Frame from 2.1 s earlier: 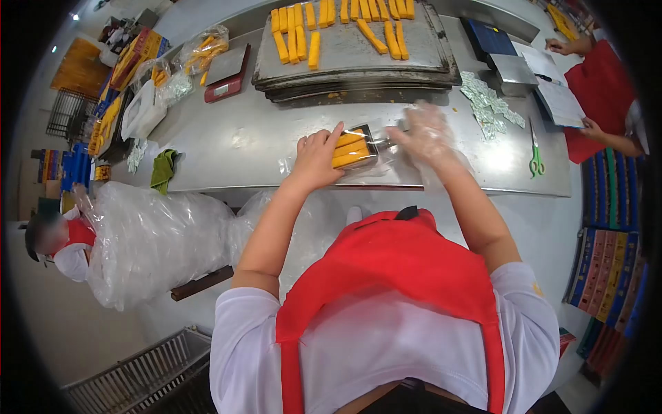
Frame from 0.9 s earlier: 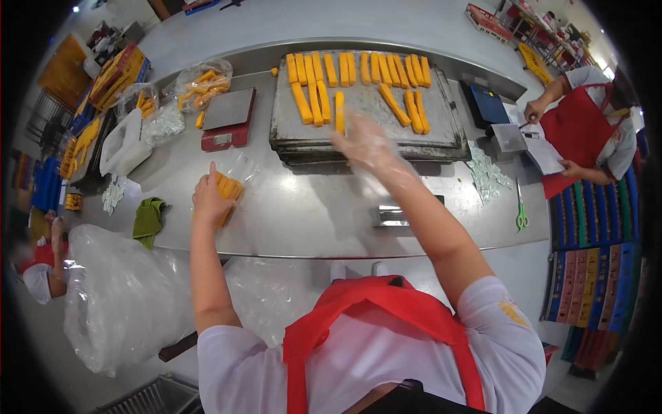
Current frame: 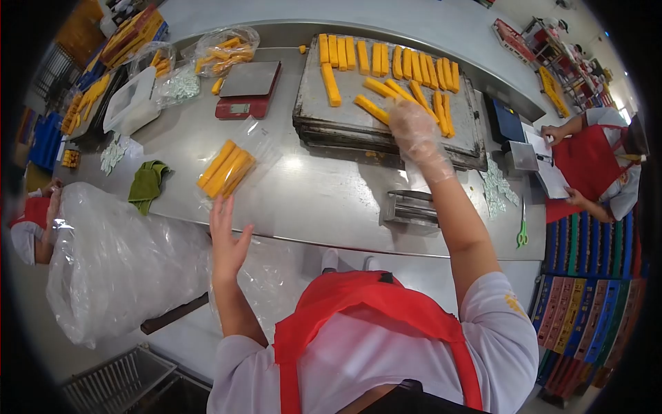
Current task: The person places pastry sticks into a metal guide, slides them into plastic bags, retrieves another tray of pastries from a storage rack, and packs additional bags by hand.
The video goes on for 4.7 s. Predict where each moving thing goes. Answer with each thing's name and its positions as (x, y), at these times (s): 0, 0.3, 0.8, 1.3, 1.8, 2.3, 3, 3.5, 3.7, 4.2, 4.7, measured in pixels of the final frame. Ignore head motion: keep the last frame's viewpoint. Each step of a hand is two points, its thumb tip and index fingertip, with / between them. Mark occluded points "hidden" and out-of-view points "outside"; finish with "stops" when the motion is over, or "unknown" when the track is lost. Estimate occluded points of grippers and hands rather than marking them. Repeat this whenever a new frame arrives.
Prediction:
metal guide with plunger: (416, 209) (416, 209) (416, 209) (416, 209) (383, 207) (394, 214) (398, 221) (382, 210) (373, 210) (395, 205) (407, 206)
bunch of three pastry sticks: (385, 99) (386, 103) (386, 98) (413, 137) (400, 196) (414, 192) (405, 201) stops
yellow pastry stick: (331, 85) (331, 85) (331, 85) (331, 85) (331, 85) (331, 85) (331, 85) (331, 85) (334, 76) (419, 210) (404, 215)
right hand: (400, 117)/(396, 114) (422, 105)/(418, 98) (392, 115)/(401, 95) (435, 155)/(432, 134) (425, 213)/(410, 199) (450, 211)/(427, 192) (469, 214)/(461, 216) (377, 133)/(381, 135) (348, 100)/(349, 98) (444, 222)/(438, 215) (473, 170)/(471, 168)

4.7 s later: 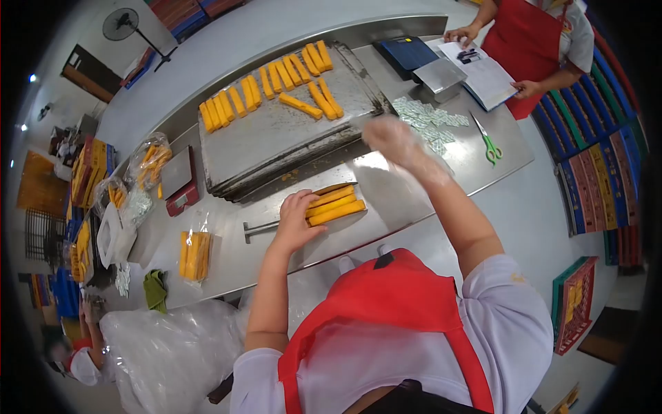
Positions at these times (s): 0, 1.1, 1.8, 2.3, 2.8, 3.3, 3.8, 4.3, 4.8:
pair of pastry sticks: (326, 99) (328, 92) (331, 91) (327, 97) (331, 96) (324, 119) (347, 187) (326, 199) (330, 197)
right hand: (365, 135)/(366, 133) (345, 107)/(342, 103) (343, 89)/(342, 86) (333, 107)/(335, 104) (349, 88)/(349, 83) (342, 125)/(345, 106) (374, 186)/(359, 175) (347, 200)/(335, 185) (345, 188)/(343, 178)

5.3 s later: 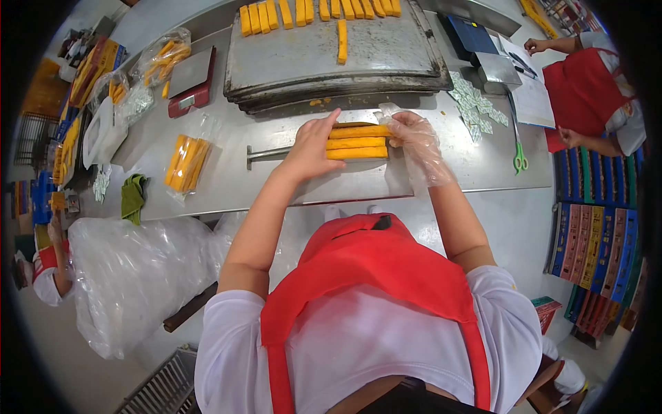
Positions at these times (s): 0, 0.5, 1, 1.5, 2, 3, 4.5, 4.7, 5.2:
pair of pastry sticks: (358, 137) (355, 139) (343, 137) (348, 137) (348, 137) (348, 137) (348, 137) (348, 137) hidden
bunch of three pastry sticks: hidden hidden hidden hidden hidden outside (365, 41) (369, 54) (388, 149)
left hand: (340, 164)/(338, 110) (340, 165)/(339, 109) (343, 166)/(339, 109) (344, 168)/(346, 111) (303, 194)/(275, 172) (223, 221)/(203, 209) (225, 219)/(202, 207) (250, 189)/(226, 170) (336, 124)/(346, 120)
right hand: (389, 123)/(390, 122) (389, 128)/(405, 113) (376, 138)/(395, 111) (450, 153)/(439, 147) (477, 137)/(469, 133) (382, 6)/outside (375, 55)/(381, 27) (383, 83)/(386, 52) (408, 166)/(402, 136)

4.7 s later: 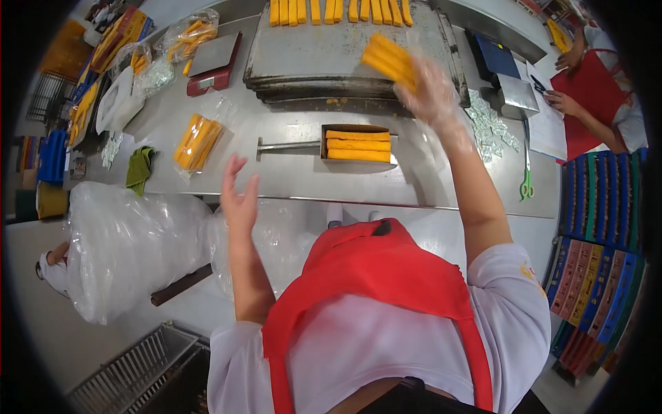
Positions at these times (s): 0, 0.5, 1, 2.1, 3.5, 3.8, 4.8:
metal guide with plunger: (356, 145) (373, 151) (392, 156) stops
bunch of three pastry sticks: (391, 61) (396, 157) (394, 156) (401, 155) stops
left hand: (255, 176)/(235, 155) (349, 125)/(360, 122) (376, 130)/(384, 124) (269, 276)/(270, 272) (259, 258)/(260, 254) (217, 283)/(215, 269) (327, 238)/(341, 217)
right hand: (401, 91)/(408, 62) (414, 177)/(413, 146) (407, 176)/(411, 147) (508, 146)/(510, 142) (452, 254)/(454, 256) (332, 259)/(336, 252) (490, 259)/(485, 255)

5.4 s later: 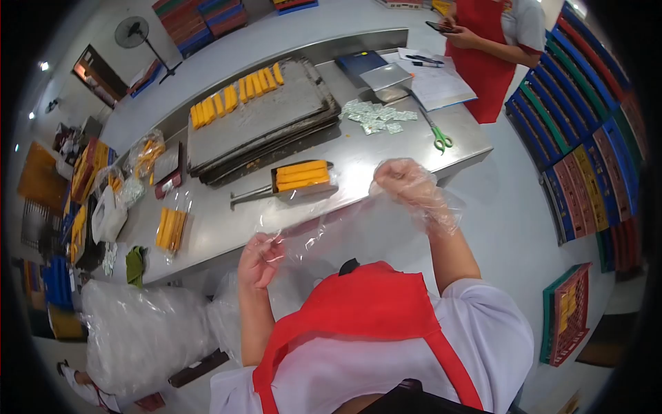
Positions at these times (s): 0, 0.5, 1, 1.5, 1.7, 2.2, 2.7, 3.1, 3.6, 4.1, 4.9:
metal guide with plunger: (303, 178) (303, 178) (303, 178) (303, 178) (303, 178) (303, 178) (303, 178) (303, 178) (314, 177) (317, 187) (291, 184)
clear plastic pastry bag: (326, 223) (255, 195) (272, 228) (283, 245) (286, 254) (170, 282) (192, 230) (177, 218) (211, 206) (231, 205) (276, 186)
bunch of three pastry sticks: (302, 174) (302, 174) (302, 174) (302, 174) (302, 174) (302, 174) (302, 174) (302, 174) (313, 171) (317, 181) (289, 184)
left hand: (264, 245)/(268, 239) (202, 217)/(206, 206) (207, 244)/(216, 221) (244, 262)/(238, 260) (251, 278)/(245, 269) (149, 298)/(134, 278) (181, 214)/(176, 197) (159, 207)/(154, 183) (204, 210)/(203, 181) (243, 195)/(246, 166) (283, 202)/(276, 163)
right hand: (381, 183)/(379, 183) (331, 172)/(330, 173) (329, 184)/(331, 186) (323, 192)/(325, 194) (318, 200)/(320, 200) (301, 212)/(299, 213) (150, 200)/(148, 187) (235, 188)/(238, 198) (287, 180)/(277, 186) (344, 196)/(344, 202) (312, 185)/(320, 176)

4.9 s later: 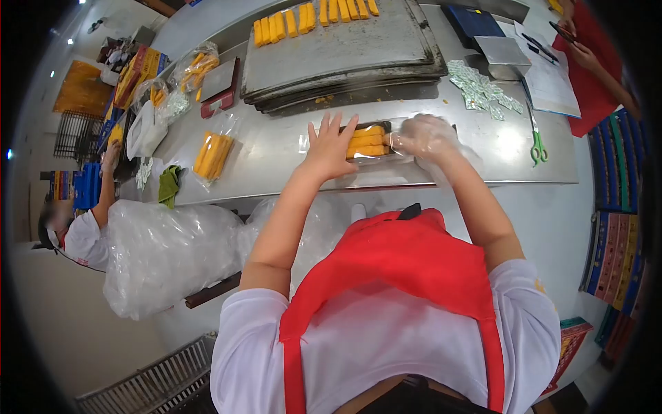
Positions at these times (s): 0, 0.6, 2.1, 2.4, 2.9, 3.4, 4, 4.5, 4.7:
metal guide with plunger: (367, 141) (392, 143) (369, 133) (361, 132) (323, 121) stops
clear bag of pastry sticks: (213, 155) (213, 155) (213, 155) (199, 160) (163, 145) stops
clear plastic pastry bag: (350, 142) (341, 149) (201, 88) (201, 88) (201, 88) (210, 81) (210, 80) (202, 88) (202, 98)
pair of pastry sticks: hidden hidden (252, 28) (252, 28) (252, 28) (252, 28) (246, 23) (257, 34) (268, 42)
left hand: (352, 162)/(356, 114) (352, 161)/(359, 119) (214, 127)/(194, 101) (208, 170)/(187, 151) (194, 122)/(173, 106) (212, 102)/(190, 85) (212, 100)/(195, 83) (198, 107)/(188, 97) (189, 125)/(192, 105)
right hand: (394, 153)/(403, 142) (427, 135)/(438, 110) (426, 148)/(428, 136) (418, 147)/(422, 134) (442, 41)/(452, 51) (300, 21)/(303, 20) (260, 42)/(263, 40) (271, 47)/(278, 46) (291, 52)/(296, 52)

